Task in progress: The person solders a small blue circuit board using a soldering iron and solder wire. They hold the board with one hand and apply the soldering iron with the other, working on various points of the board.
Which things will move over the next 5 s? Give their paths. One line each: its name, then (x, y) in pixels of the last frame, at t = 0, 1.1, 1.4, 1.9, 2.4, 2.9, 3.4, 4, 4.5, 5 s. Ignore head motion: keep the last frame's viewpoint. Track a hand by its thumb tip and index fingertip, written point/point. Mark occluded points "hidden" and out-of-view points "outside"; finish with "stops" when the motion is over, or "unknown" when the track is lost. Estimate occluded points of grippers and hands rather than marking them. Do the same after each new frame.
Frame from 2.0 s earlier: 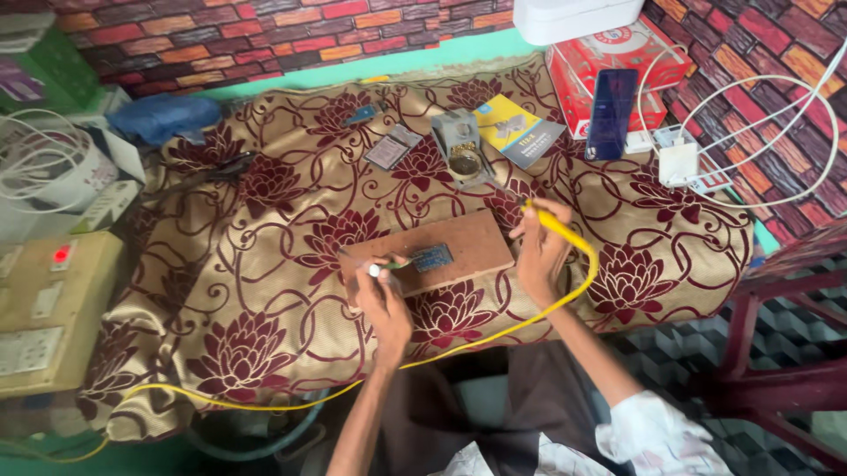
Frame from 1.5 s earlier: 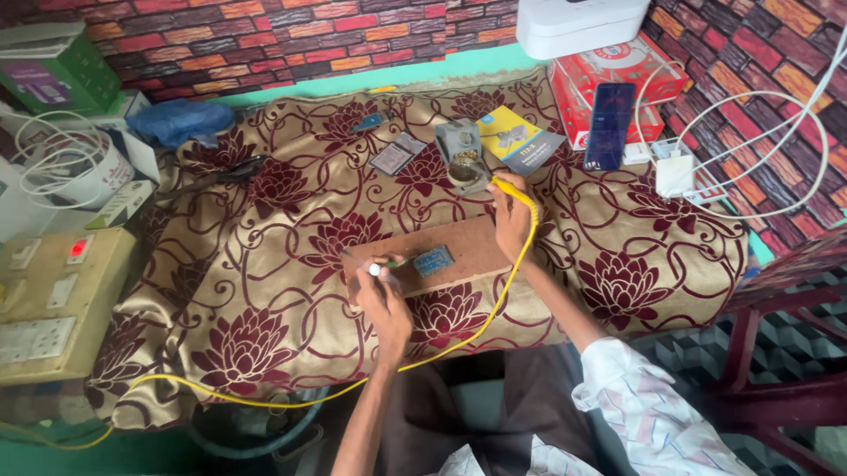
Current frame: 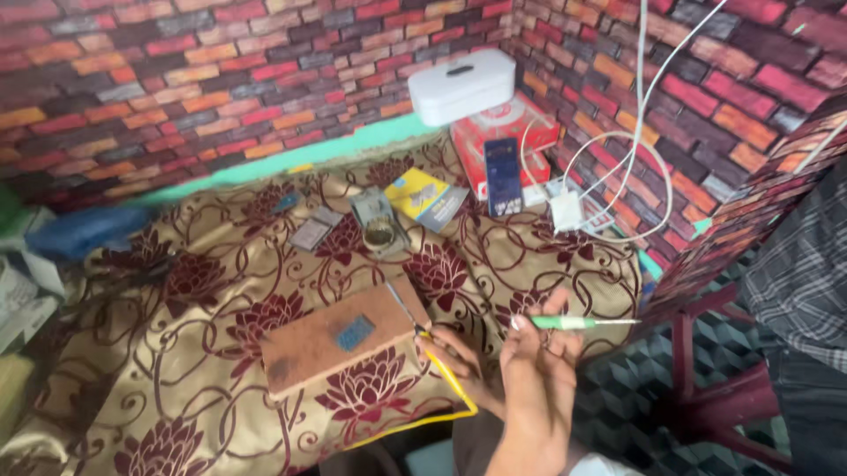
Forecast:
yellow soldering iron: (425, 338) (475, 310) (461, 305) (433, 303) (445, 307) (443, 311) (441, 315) stops
green screwdriver with white cap: (566, 323) (315, 351) (289, 345) (316, 328) (313, 342) stops
left hand: (518, 315)/(537, 312) (301, 345)/(309, 341) (269, 336)/(279, 329) (301, 318)/(310, 311) (302, 340)/(312, 335) stops
right hand: (419, 349)/(414, 328) (481, 312)/(477, 300) (472, 304)/(465, 295) (440, 290)/(433, 292) (455, 290)/(446, 298) (453, 293)/(448, 304) (451, 301)/(447, 314) (452, 303)/(447, 315) (450, 304)/(448, 312) (441, 301)/(441, 313)

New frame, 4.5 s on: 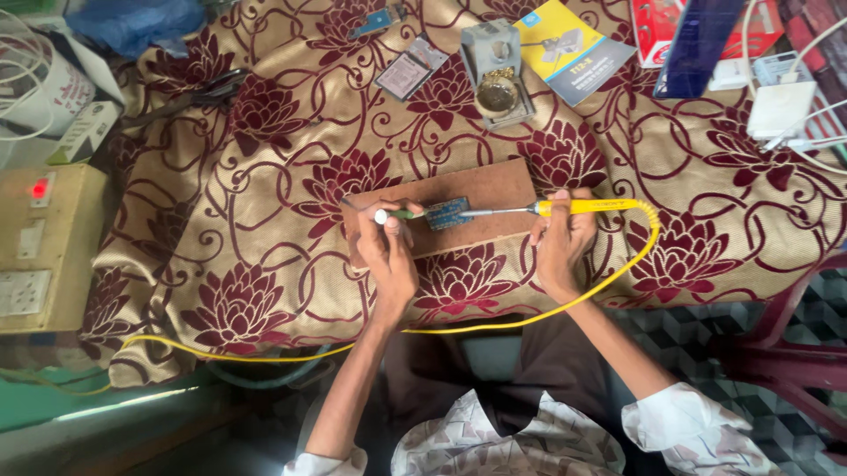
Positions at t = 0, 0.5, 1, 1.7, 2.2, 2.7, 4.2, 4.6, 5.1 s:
yellow soldering iron: (545, 208) (540, 204) (543, 196) (585, 158) (565, 117) (603, 169) (568, 199) (564, 204) (551, 203)
right hand: (560, 194)/(554, 203) (550, 188)/(544, 202) (560, 185)/(545, 191) (590, 163)/(590, 148) (562, 117)/(564, 106) (612, 168)/(604, 156) (583, 186)/(581, 189) (579, 188)/(569, 198) (568, 192)/(556, 202)

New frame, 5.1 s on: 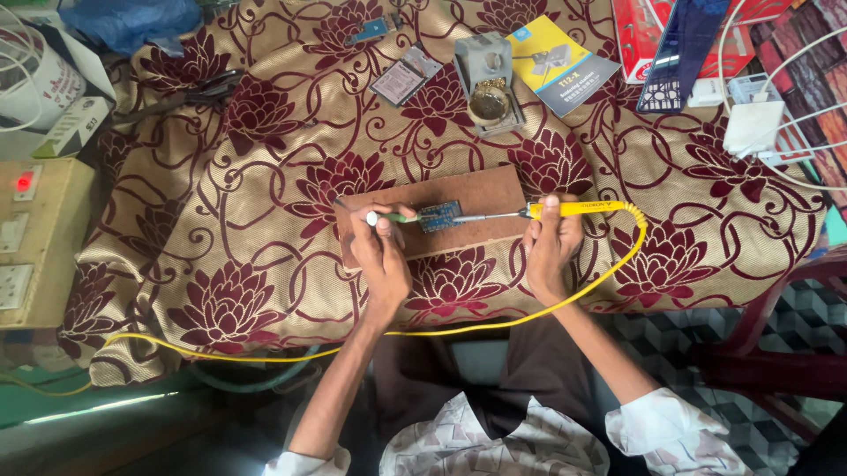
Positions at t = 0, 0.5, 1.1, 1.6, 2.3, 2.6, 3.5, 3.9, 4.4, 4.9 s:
yellow soldering iron: (537, 210) (537, 210) (542, 213) (549, 104) (614, 152) (561, 184) (537, 218) (536, 216) (539, 211) (597, 144)
right hand: (553, 200)/(543, 209) (548, 201)/(542, 209) (554, 203)/(550, 208) (547, 95)/(552, 89) (643, 153)/(610, 157) (586, 176)/(564, 184) (556, 204)/(542, 212) (551, 203)/(541, 216) (551, 204)/(539, 204) (608, 148)/(605, 133)

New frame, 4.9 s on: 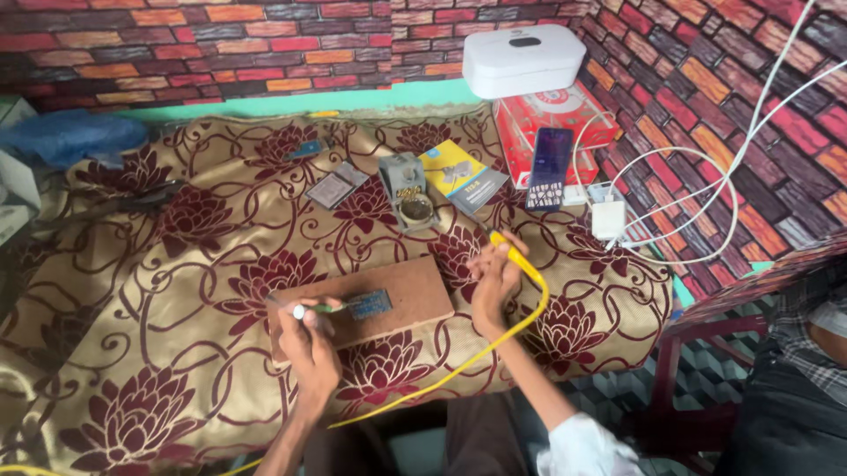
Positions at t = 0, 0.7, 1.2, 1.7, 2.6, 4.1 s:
yellow soldering iron: (499, 241) (457, 227) (484, 267) (477, 275) (451, 294) (491, 251)
green screwdriver with white cap: (320, 309) (321, 310) (317, 303) (314, 301) (321, 305) (307, 327)
left hand: (309, 310)/(317, 308) (309, 310)/(317, 304) (305, 299)/(312, 292) (300, 293)/(307, 284) (310, 301)/(320, 295) (290, 322)/(303, 316)
right hand: (507, 244)/(504, 232) (459, 229)/(458, 215) (491, 269)/(489, 255) (499, 263)/(479, 263) (463, 281)/(449, 284) (497, 252)/(496, 241)

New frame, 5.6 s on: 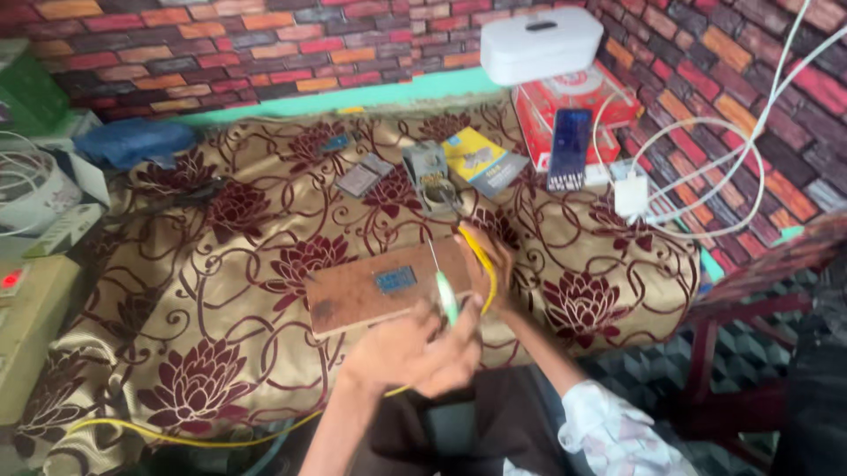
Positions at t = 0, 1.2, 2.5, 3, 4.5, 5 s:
yellow soldering iron: (466, 234) (477, 270) (484, 287) (483, 284) (472, 292) (473, 288)
green screwdriver with white cap: (445, 291) (354, 286) (358, 296) stops
left hand: (454, 368)/(476, 327) (333, 280)/(349, 274) (346, 295)/(353, 290) stops
right hand: (460, 238)/(458, 227) (474, 279)/(478, 261) (497, 278)/(488, 281) (496, 275)/(486, 277) (483, 287)/(474, 287) (485, 282)/(475, 282)

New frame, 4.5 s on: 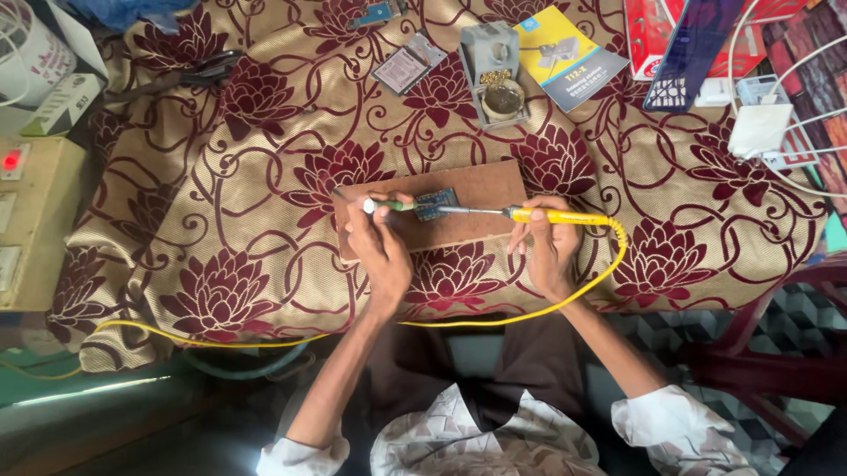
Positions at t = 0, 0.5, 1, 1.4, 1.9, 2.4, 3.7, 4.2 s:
yellow soldering iron: (523, 214) (525, 210) (526, 214) (530, 220) (549, 202) (527, 217) (542, 209) (544, 208)
green screwdriver with white cap: (393, 205) (397, 202) (398, 202) (381, 201) (389, 199) (418, 184) (420, 204) (426, 208)
left hand: (378, 204)/(386, 199) (382, 200)/(389, 195) (386, 201)/(391, 198) (369, 203)/(373, 194) (371, 199)/(384, 191) (402, 199)/(409, 178) (407, 205)/(420, 192) (413, 212)/(425, 199)
right hand: (538, 211)/(526, 208) (541, 206)/(529, 203) (539, 207)/(528, 207) (546, 212)/(537, 215) (573, 193)/(558, 198) (543, 206)/(535, 212) (558, 203)/(548, 201) (559, 200)/(552, 203)

